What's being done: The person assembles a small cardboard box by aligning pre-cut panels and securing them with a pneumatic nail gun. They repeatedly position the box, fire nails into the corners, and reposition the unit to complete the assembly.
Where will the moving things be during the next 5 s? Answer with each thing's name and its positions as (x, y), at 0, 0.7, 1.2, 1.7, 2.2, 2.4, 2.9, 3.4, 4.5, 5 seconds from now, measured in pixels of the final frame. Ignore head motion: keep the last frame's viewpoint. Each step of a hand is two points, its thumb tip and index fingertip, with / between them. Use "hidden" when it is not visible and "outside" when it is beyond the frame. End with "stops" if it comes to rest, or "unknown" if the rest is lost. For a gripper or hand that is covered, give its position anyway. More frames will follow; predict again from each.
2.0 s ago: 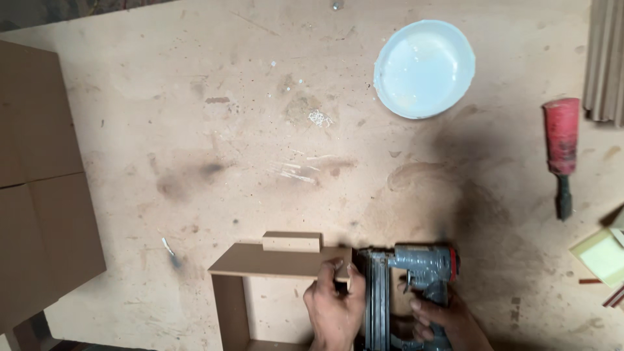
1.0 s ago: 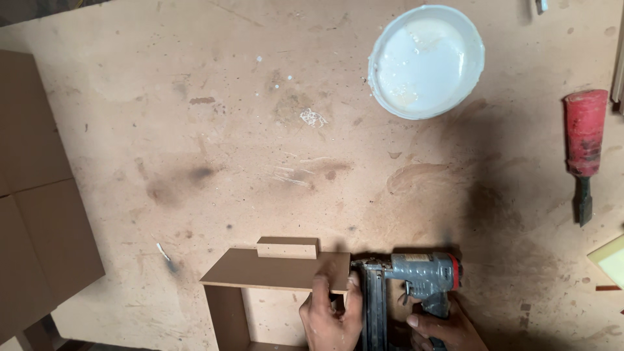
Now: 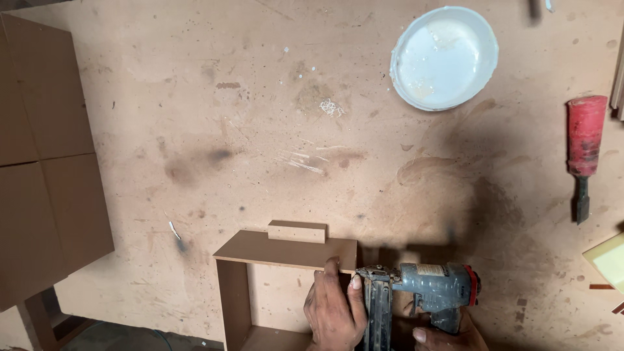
grey and red pneumatic nail gun: (419, 295) (404, 199) (384, 190) (386, 193) (402, 199) (399, 200) (397, 189) (436, 196) (260, 188) (263, 187)
small open brown box: (285, 294) (310, 297) (324, 299) (326, 297) (326, 297) (325, 298) (304, 302) (305, 293) (341, 262) (338, 261)
left hand: (355, 278)/(335, 255) (380, 286)/(322, 260) (392, 283)/(331, 255) (390, 282)/(332, 254) (388, 281)/(330, 254) (385, 281)/(327, 255) (343, 290)/(290, 259) (240, 263)/(233, 230) (279, 266)/(275, 252) (270, 257)/(271, 253)
right hand: (420, 329)/(427, 294) (420, 210)/(413, 206) (404, 194)/(398, 194) (410, 201)/(408, 195) (430, 209)/(417, 207) (425, 213)/(414, 208) (425, 202)/(416, 193) (451, 226)/(452, 211) (260, 200)/(266, 191) (270, 197)/(270, 194)

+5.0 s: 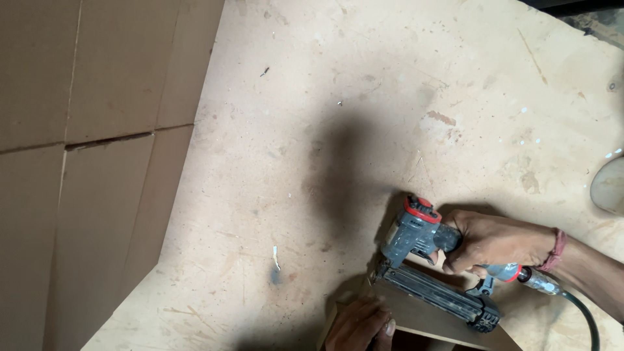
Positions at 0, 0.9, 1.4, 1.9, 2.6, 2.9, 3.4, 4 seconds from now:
grey and red pneumatic nail gun: (431, 252) (444, 273) (457, 274) (417, 294) (280, 293) (290, 296) (290, 295) (290, 309)
small open brown box: (419, 333) (411, 333) (414, 336) outside stops
left hand: (385, 321)/(384, 315) (358, 319)/(361, 309) (357, 312)/(361, 300) (321, 309)/(327, 290) (244, 257)/(285, 254) (257, 253)/(291, 247) (261, 248)/(292, 245) (258, 259)/(287, 259)
right hand: (454, 274)/(437, 263) (469, 298)/(471, 286) (482, 306)/(467, 290) (417, 328)/(398, 308) (225, 322)/(287, 299) (228, 320)/(293, 303) (224, 320)/(291, 306) (215, 332)/(288, 320)

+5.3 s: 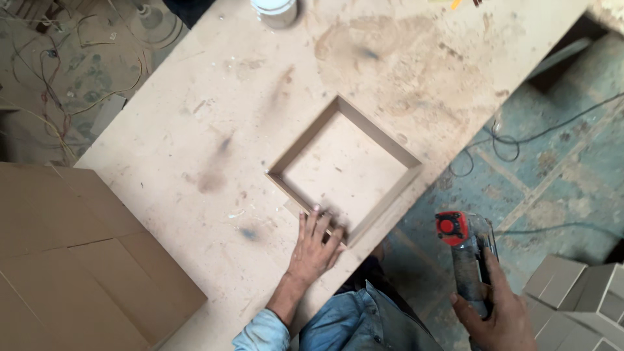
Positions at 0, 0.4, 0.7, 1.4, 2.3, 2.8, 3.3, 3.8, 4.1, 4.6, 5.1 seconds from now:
grey and red pneumatic nail gun: (468, 255) (501, 331) (407, 323) (352, 298) (355, 301) (359, 304) (366, 304) (325, 298) (329, 289) (333, 290) (333, 293)
small open brown box: (344, 171) (353, 177) (343, 180) (331, 188) (335, 189) (334, 187) (337, 182) (330, 189) stops
left hand: (343, 250)/(343, 228) (344, 245)/(347, 229) (330, 243)/(361, 240) (331, 257)/(351, 247) (336, 259)/(356, 245) (326, 244)/(353, 238) (322, 237)/(354, 234) (309, 272)/(308, 255) (316, 272)/(307, 260) stops
right hand: (454, 297)/(491, 249) outside/(500, 335) (398, 334)/(400, 326) (345, 309)/(346, 295) (347, 316)/(348, 299) (350, 322)/(351, 304) (358, 323)/(358, 303) (301, 329)/(326, 289) (301, 321)/(324, 291) (304, 321)/(327, 294) (303, 328)/(328, 297)

